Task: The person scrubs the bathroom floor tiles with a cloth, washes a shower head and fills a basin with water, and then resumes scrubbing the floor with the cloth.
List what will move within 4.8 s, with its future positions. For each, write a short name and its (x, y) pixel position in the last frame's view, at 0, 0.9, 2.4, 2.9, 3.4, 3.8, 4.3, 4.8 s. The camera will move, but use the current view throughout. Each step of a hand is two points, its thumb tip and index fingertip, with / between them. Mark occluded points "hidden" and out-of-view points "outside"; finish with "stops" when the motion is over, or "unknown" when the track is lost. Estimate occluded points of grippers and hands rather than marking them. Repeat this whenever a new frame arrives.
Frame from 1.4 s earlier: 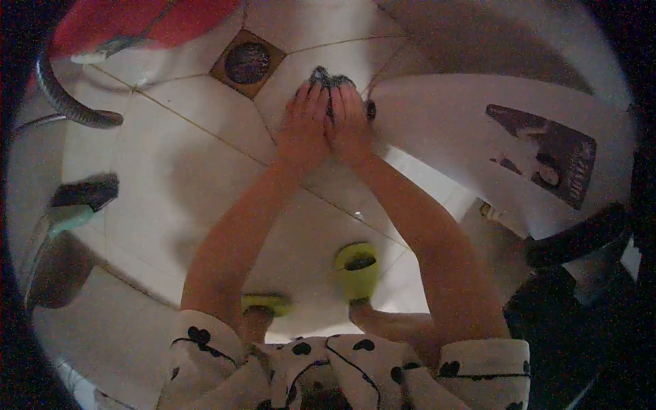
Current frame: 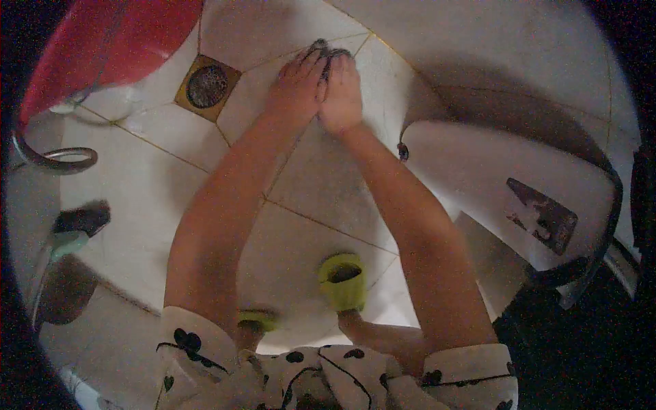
dark scrubbing cloth: (328, 57) (373, 78) (447, 39) outside (450, 64) (450, 72) (407, 39) (447, 80)
left hand: (317, 83)/(319, 60) (361, 102)/(371, 80) (439, 47)/(440, 44) (379, 5)/outside (447, 67)/(446, 65) (447, 67)/(446, 67) (389, 55)/(405, 44) (446, 74)/(439, 75)
right hand: (320, 85)/(336, 60) (362, 99)/(375, 84) (441, 47)/(445, 50) (383, 8)/(389, 4) (423, 66)/(430, 72) (424, 69)/(429, 71) (385, 61)/(412, 47) (408, 82)/(431, 83)

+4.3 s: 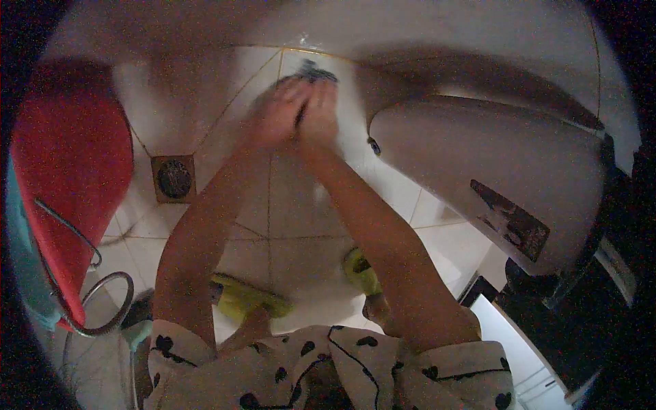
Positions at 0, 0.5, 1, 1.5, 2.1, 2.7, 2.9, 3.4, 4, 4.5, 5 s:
dark scrubbing cloth: (311, 78) (367, 91) (367, 91) (214, 37) (194, 39) (149, 58) (160, 75) (206, 35) (161, 111) (296, 67) (172, 18)
left hand: (298, 108)/(309, 88) (356, 99)/(353, 97) (360, 111)/(365, 103) (215, 58)/(214, 39) (201, 67)/(194, 48) (162, 74)/(152, 60) (187, 103)/(170, 87) (226, 67)/(212, 39) (204, 132)/(175, 108) (282, 106)/(276, 73) (195, 45)/(181, 21)
right hand: (300, 108)/(319, 81) (335, 104)/(358, 94) (326, 117)/(359, 93) (222, 62)/(220, 36) (203, 58)/(203, 38) (148, 59)/(146, 47) (168, 78)/(166, 64) (206, 51)/(205, 40) (170, 130)/(163, 117) (297, 93)/(299, 69) (178, 35)/(179, 16)

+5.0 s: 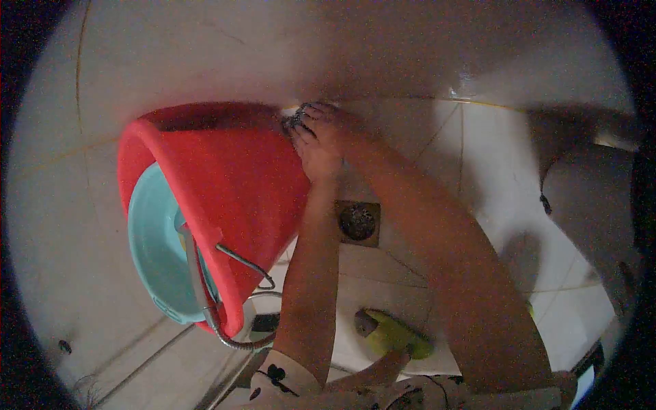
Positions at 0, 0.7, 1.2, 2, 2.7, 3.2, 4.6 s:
dark scrubbing cloth: (299, 118) (436, 111) (352, 149) (433, 107) (311, 122) (277, 116) (377, 105)
left hand: (329, 134)/(308, 117) (444, 139)/(430, 108) (372, 174)/(354, 156) (436, 138)/(430, 113) (332, 132)/(305, 128) (302, 113)/(284, 112) (393, 121)/(381, 104)
right hand: (311, 132)/(304, 115) (450, 137)/(445, 114) (364, 175)/(353, 154) (445, 137)/(446, 112) (339, 141)/(326, 125) (297, 120)/(285, 110) (401, 143)/(392, 114)

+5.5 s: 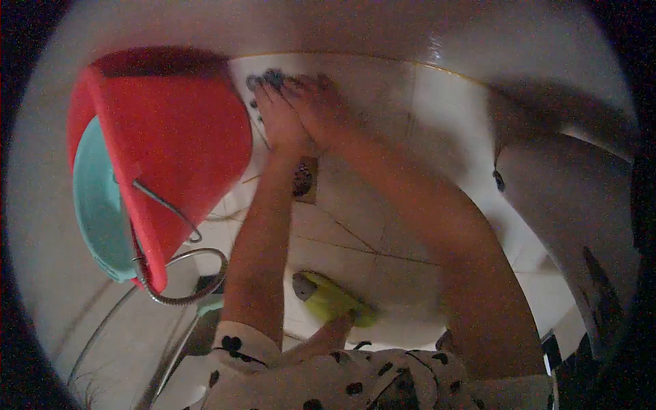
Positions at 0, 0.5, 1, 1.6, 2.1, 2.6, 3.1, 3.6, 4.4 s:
dark scrubbing cloth: (272, 83) (394, 75) (321, 66) (425, 118) (429, 101) (414, 143) (329, 163) (369, 254) (284, 314)
left hand: (288, 93)/(267, 82) (391, 105)/(393, 75) (338, 72)/(318, 55) (421, 148)/(429, 123) (429, 128)/(434, 104) (414, 173)/(421, 148) (334, 191)/(328, 166) (371, 274)/(362, 253) (297, 327)/(280, 313)
right hand: (296, 106)/(285, 88) (393, 122)/(397, 92) (341, 82)/(331, 63) (426, 167)/(438, 142) (424, 155)/(441, 122) (398, 195)/(419, 162) (343, 210)/(342, 181) (388, 283)/(381, 254) (306, 333)/(290, 314)

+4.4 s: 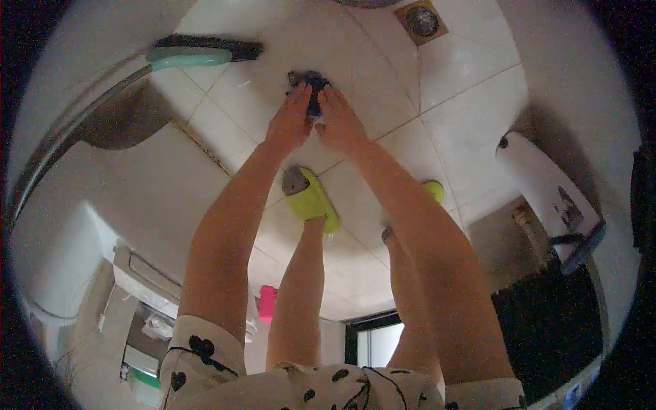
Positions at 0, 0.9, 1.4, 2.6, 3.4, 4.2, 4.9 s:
dark scrubbing cloth: (312, 89) (335, 113) stops

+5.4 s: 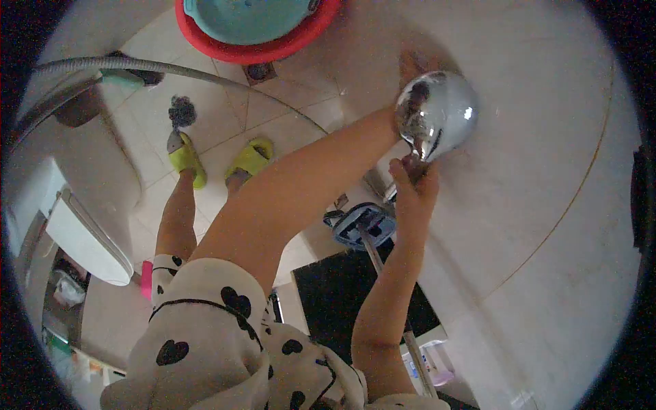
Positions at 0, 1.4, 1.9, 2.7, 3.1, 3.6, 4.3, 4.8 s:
chrome shower head: (433, 118) (343, 144) (321, 158) (312, 174) (321, 155) (349, 137) (316, 142) (311, 154)
left hand: (444, 92)/(440, 75) (300, 149)/(299, 142) (288, 161)/(293, 155) (272, 170)/(273, 167) (276, 156)/(278, 152) (297, 129)/(302, 123) (270, 147)/(274, 139) (263, 170)/(267, 160)
right hand: (395, 161)/(408, 156) (323, 138)/(319, 139) (309, 153)/(302, 153) (288, 162)/(285, 167) (291, 147)/(292, 151) (314, 123)/(317, 124) (286, 138)/(290, 140) (278, 158)/(281, 157)

